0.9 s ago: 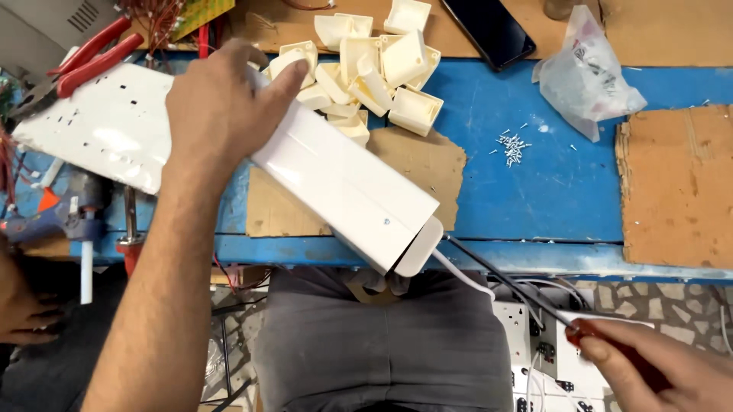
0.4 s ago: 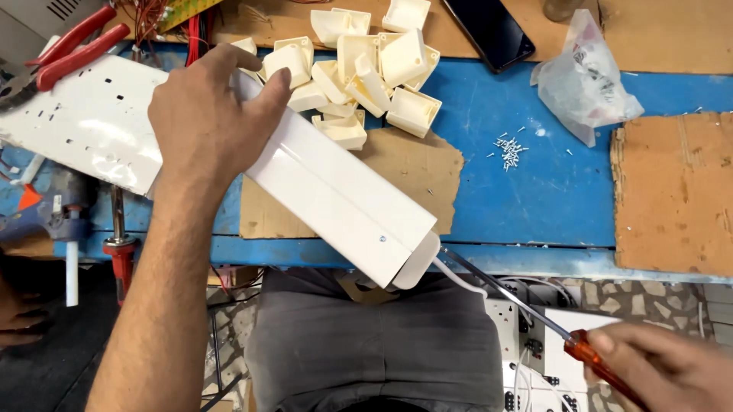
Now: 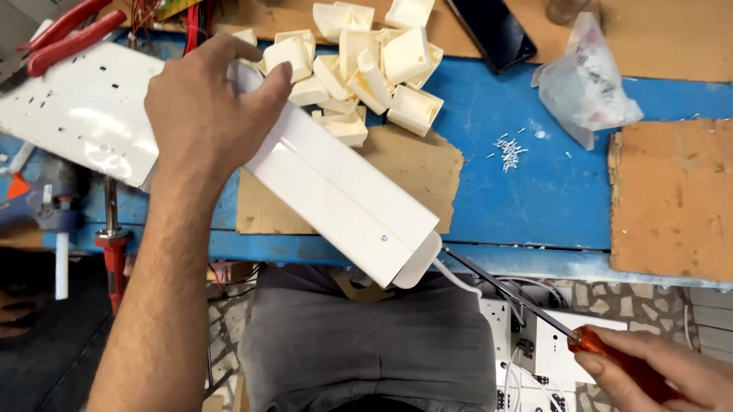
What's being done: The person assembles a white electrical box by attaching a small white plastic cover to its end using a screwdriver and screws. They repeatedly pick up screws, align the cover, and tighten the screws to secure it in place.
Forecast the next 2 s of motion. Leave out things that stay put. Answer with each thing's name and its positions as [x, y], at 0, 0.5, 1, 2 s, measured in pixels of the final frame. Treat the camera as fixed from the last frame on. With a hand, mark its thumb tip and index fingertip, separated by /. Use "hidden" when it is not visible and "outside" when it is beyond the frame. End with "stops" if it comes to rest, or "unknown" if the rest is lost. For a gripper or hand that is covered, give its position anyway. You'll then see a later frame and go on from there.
red-handled screwdriver: [572, 335] [585, 345] [586, 343] [586, 352]
right hand: [589, 350]/[595, 335] [591, 367]/[604, 350] [602, 361]/[609, 360] [614, 350]/[603, 364]

